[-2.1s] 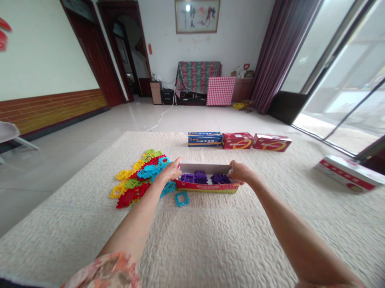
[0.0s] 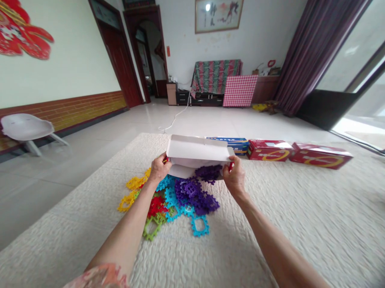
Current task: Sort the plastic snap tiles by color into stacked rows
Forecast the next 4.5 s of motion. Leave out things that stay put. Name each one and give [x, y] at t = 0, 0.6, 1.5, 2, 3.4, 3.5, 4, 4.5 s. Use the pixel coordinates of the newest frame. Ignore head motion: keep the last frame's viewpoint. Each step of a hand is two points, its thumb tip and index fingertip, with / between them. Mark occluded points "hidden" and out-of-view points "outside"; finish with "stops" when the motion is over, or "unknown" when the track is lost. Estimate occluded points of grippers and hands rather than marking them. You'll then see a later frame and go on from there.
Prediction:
red and green cardboard box: [199, 158] [188, 152] [217, 149] [251, 226] [232, 229] [233, 229] stops
left hand: [168, 160]/[171, 157] [159, 157]/[160, 156] [182, 148]/[185, 143] [201, 211]/[199, 221] [187, 216]/[190, 215] [186, 216]/[190, 217] [186, 215]/[190, 215] [185, 211]/[188, 210]
right hand: [227, 165]/[230, 158] [218, 158]/[217, 149] [249, 160]/[251, 148] [308, 230]/[298, 203] [220, 232]/[212, 237] [213, 230]/[204, 232] [196, 246]/[199, 235] [195, 232]/[194, 231]

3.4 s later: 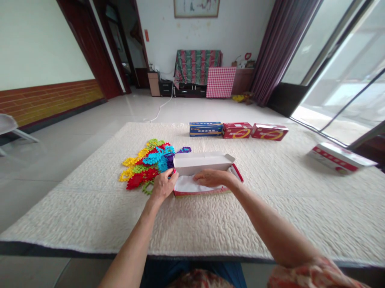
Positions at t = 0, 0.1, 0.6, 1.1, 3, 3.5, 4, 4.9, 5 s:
left hand: [176, 173]/[178, 174] [175, 173]/[178, 175] [175, 172]/[178, 174] [174, 170]/[177, 172] [176, 181]/[176, 167] [178, 170]/[180, 166] [175, 163]/[175, 158] stops
right hand: [198, 180]/[194, 184] [194, 179]/[189, 183] [183, 191]/[185, 187] [183, 184]/[182, 185] [216, 175]/[213, 176] [190, 187]/[183, 193] [238, 156]/[242, 151] [186, 184]/[182, 189] [185, 186]/[183, 192]

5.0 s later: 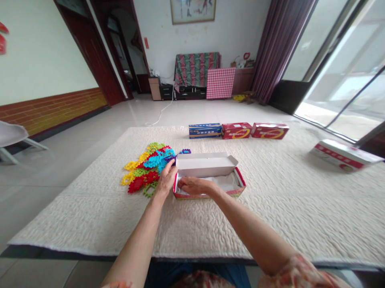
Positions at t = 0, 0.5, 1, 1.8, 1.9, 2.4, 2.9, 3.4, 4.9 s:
left hand: [177, 166]/[174, 160] [178, 162]/[177, 157] [175, 156]/[179, 155] [180, 165]/[179, 160] [180, 165]/[179, 160] [181, 164]/[178, 160] [180, 165]/[179, 161] [177, 168]/[179, 165] [178, 178]/[181, 167]
right hand: [184, 188]/[182, 194] [236, 156]/[237, 154] [245, 155]/[231, 156] [252, 160]/[233, 158] [252, 159]/[233, 158] [247, 157]/[240, 156] [251, 162]/[245, 163] [241, 176]/[238, 172] [239, 182]/[235, 176]

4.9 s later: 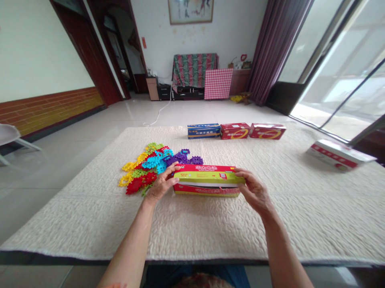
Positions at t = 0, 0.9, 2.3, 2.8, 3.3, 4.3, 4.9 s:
red and green cardboard box: [208, 180] [206, 181] [168, 135] stops
left hand: [178, 179]/[180, 168] [178, 177]/[180, 173] [150, 131]/[150, 132] [155, 127]/[155, 130] [155, 135]/[154, 137] [198, 172]/[195, 164] [178, 167]/[177, 163]
right hand: [239, 182]/[235, 176] [238, 183]/[235, 178] [198, 138]/[195, 138] [184, 142]/[183, 140] [186, 142]/[184, 142] [202, 158]/[200, 158] [194, 164]/[190, 163]

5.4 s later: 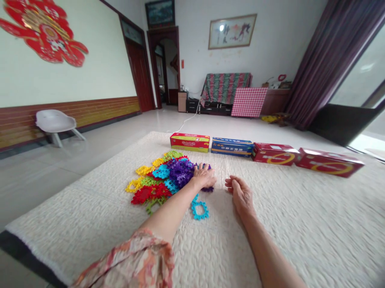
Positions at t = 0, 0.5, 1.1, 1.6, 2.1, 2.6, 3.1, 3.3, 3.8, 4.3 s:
pile of colorful plastic snap tiles: [167, 178] [157, 178] [143, 182] [141, 175] [144, 182] [141, 182] [144, 182] [146, 183] [149, 175] [146, 168]
left hand: [215, 179]/[213, 172] [190, 176]/[192, 172] [179, 162]/[179, 160] [182, 157]/[181, 156] unknown
right hand: [232, 178]/[229, 177] [229, 178]/[225, 178] [227, 178]/[222, 178] [225, 178]/[221, 179] [225, 179]/[221, 178] [202, 189]/[200, 184] [170, 199]/[179, 180] [156, 227]/[168, 190] [150, 213]/[162, 182] [146, 196]/[153, 174]

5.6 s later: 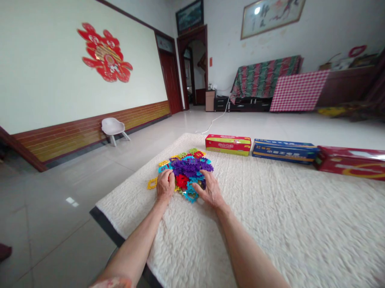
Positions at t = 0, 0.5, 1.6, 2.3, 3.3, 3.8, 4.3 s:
pile of colorful plastic snap tiles: [185, 172] [185, 171] [186, 176] [200, 184] [228, 201] [232, 197] [225, 201]
left hand: [172, 173]/[174, 171] [175, 174]/[178, 173] [179, 155]/[181, 157] [205, 163]/[204, 162] [209, 145]/[207, 145] unknown
right hand: [196, 183]/[200, 171] [194, 183]/[195, 175] [198, 171]/[203, 162] [234, 185]/[231, 179] [286, 184]/[285, 179] [284, 187]/[280, 182] [283, 186]/[280, 182]

